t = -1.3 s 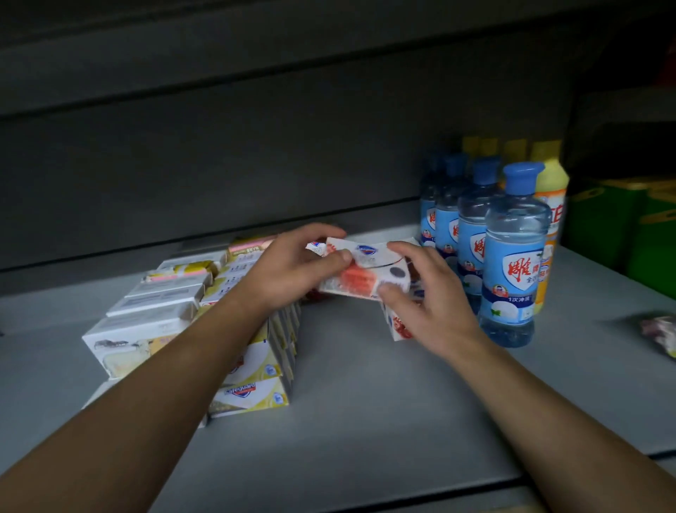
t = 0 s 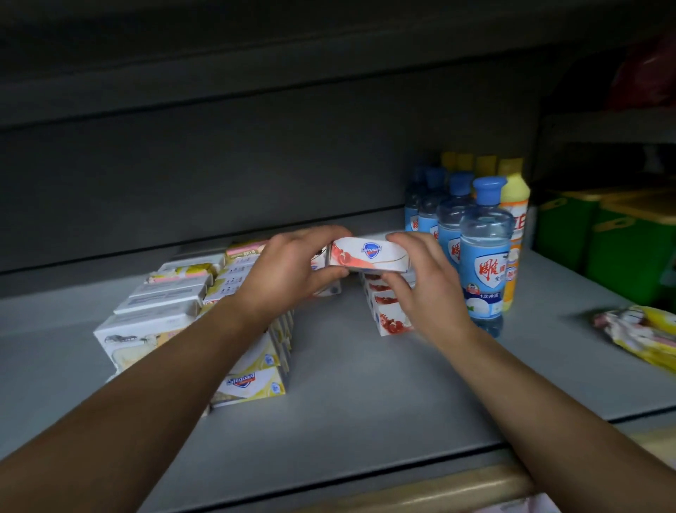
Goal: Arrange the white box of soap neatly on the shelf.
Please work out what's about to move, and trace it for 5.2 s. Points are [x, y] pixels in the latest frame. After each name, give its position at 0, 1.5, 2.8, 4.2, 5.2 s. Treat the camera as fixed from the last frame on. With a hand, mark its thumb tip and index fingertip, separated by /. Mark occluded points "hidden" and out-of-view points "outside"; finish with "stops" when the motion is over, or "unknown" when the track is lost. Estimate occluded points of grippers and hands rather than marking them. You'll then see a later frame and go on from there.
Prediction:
white and red soap box: [368, 255] [424, 322] stops
white and red soap box: hidden [308, 253] [308, 253] [331, 336] [351, 400]
left hand: [343, 271]/[345, 233] [410, 329]/[403, 296] [248, 267]/[246, 260] [274, 334]/[276, 298] [292, 401]/[317, 412]
right hand: [387, 273]/[389, 238] [460, 383]/[466, 353] [318, 301]/[324, 276] [328, 332]/[321, 315] [377, 416]/[361, 375]

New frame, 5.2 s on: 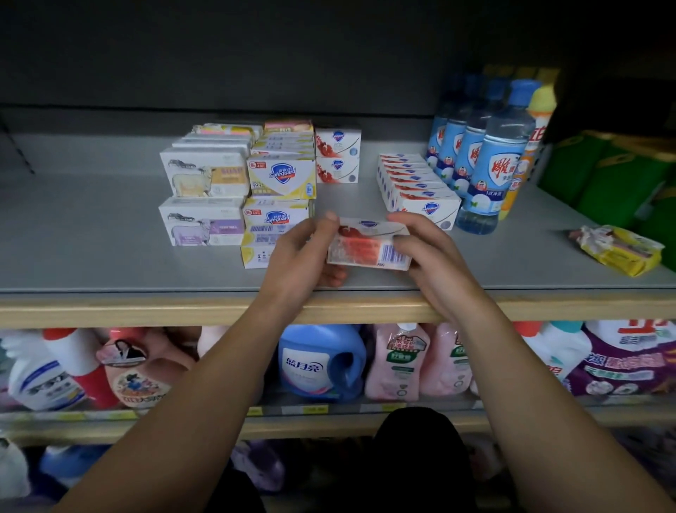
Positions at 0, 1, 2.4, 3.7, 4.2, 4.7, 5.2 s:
white and red soap box: [368, 244] [357, 248] [416, 177] [424, 160] stops
white and red soap box: [338, 143] [338, 143] [338, 143] [338, 143] [338, 143] [330, 141] [337, 127]
left hand: [335, 212]/[347, 235] [346, 257]/[343, 226] [402, 174]/[395, 149] [354, 129]/[349, 120] [278, 138]/[268, 138] [271, 134]/[269, 145] [271, 134]/[270, 142]
right hand: [392, 242]/[382, 220] [380, 265]/[373, 234] [443, 251]/[452, 243] [422, 239]/[432, 227] [329, 158]/[337, 139] [330, 151]/[336, 139] [349, 134]/[351, 106]

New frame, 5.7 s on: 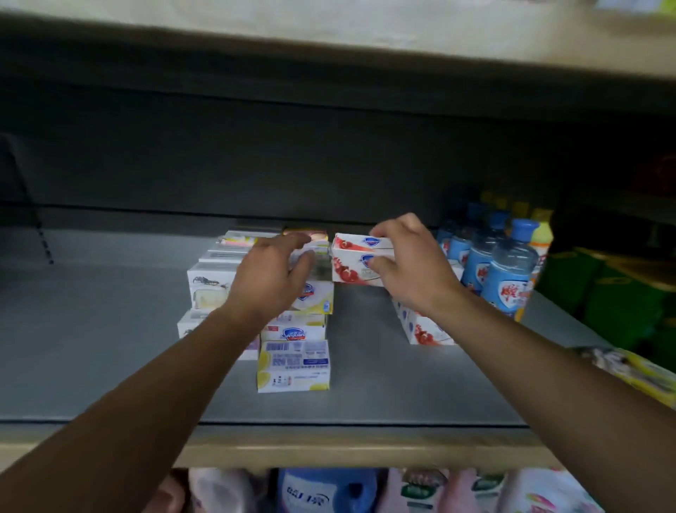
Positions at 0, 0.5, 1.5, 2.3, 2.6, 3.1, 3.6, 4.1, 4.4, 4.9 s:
white and red soap box: [362, 260] [384, 352] [406, 371] [394, 370] [395, 379] [396, 379] [400, 387] [426, 339] [441, 284] [441, 283]
left hand: [307, 251]/[307, 238] [360, 341]/[363, 332] [371, 349]/[363, 373] [365, 369]/[369, 350] [376, 387]/[372, 364] [360, 355]/[365, 367] [384, 380]/[370, 344] [406, 333]/[394, 307] [426, 278]/[415, 258] [437, 284]/[433, 253]
right hand: [370, 255]/[370, 232] [397, 386]/[391, 321] [432, 359]/[413, 369] [424, 366]/[412, 344] [414, 395]/[409, 361] [416, 383]/[417, 357] [431, 361]/[423, 361] [483, 381]/[493, 371] stops

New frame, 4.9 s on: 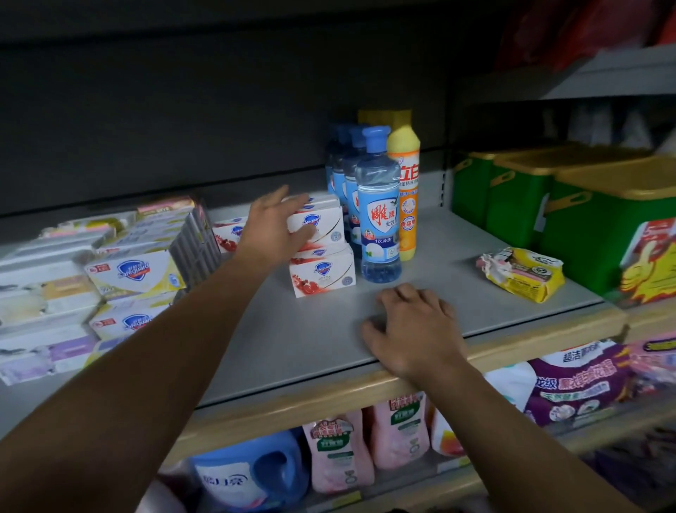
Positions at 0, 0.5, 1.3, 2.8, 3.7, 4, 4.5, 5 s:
white and red soap box: [230, 234] [230, 234] [230, 234] [228, 231] [256, 304] [286, 305] [287, 321] [289, 305]
left hand: [312, 225]/[303, 192] [312, 223]/[305, 194] [240, 205]/[237, 182] [136, 246]/[137, 237] [236, 293]/[243, 295] [238, 287]/[256, 320] [233, 287]/[261, 316] [261, 314]/[268, 306]
right hand: [365, 317]/[378, 301] [367, 317]/[379, 302] [355, 314]/[369, 296] [227, 233]/[242, 220] [279, 333]/[275, 266] [313, 288]/[317, 308] [319, 313]/[314, 283] [317, 321]/[323, 273]

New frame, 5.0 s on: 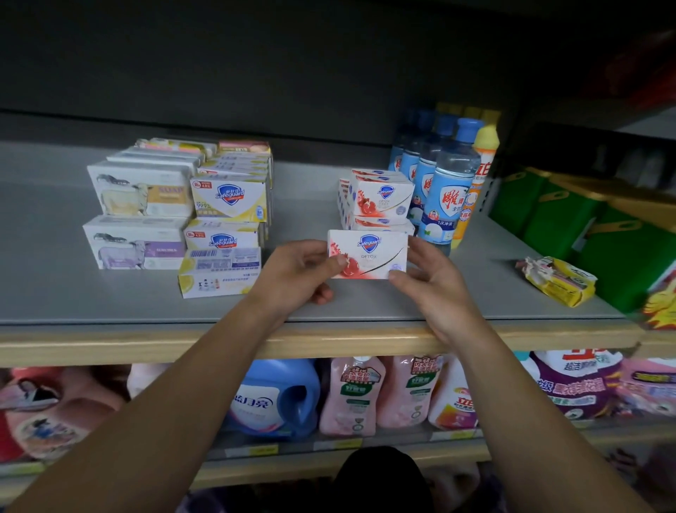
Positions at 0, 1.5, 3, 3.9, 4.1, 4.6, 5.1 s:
white and red soap box: [368, 255] [362, 277] [388, 203] stops
white and yellow soap box: [219, 273] [219, 273] [219, 273] [225, 272] [231, 277] [227, 262] [226, 270]
left hand: [342, 258]/[347, 252] [345, 273]/[347, 248] [375, 201]/[373, 176] [207, 278]/[203, 255] [206, 291]/[205, 260] [187, 257]/[195, 273] [193, 271]/[190, 253]
right hand: [384, 275]/[395, 237] [413, 249]/[404, 255] [419, 287]/[425, 274] [262, 278]/[264, 256] [241, 289]/[242, 253] [248, 264]/[253, 243] [261, 242]/[249, 260]

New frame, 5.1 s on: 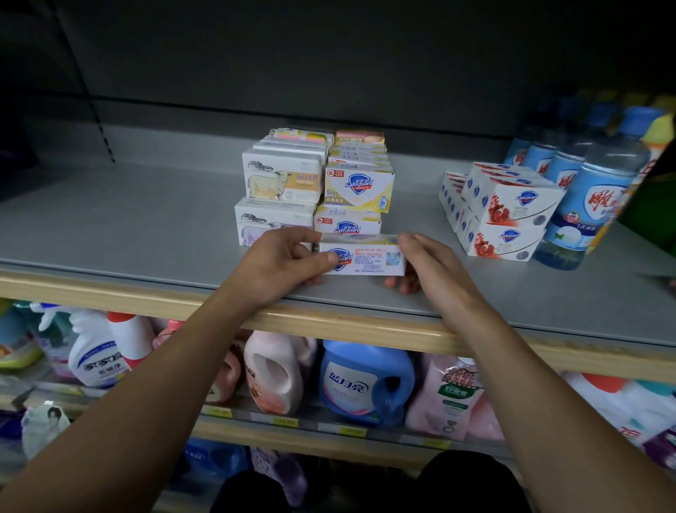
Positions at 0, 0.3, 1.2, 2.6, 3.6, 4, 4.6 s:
white and yellow soap box: [361, 257] [360, 247] [365, 245] [419, 208] [418, 178] [416, 156] [416, 156]
white and yellow soap box: [358, 188] [358, 188] [358, 188] [358, 188] [358, 188] [358, 188] [376, 202]
left hand: [337, 256]/[327, 238] [331, 247]/[332, 219] [330, 236]/[338, 227] [373, 190]/[367, 168] [372, 188]/[369, 166] [364, 183]/[363, 166] [343, 207]/[338, 164]
right hand: [398, 233]/[379, 249] [384, 262]/[386, 224] [373, 270]/[378, 234] [407, 237]/[420, 196] [408, 193]/[434, 168] [405, 151]/[397, 145] [390, 214]/[394, 173]

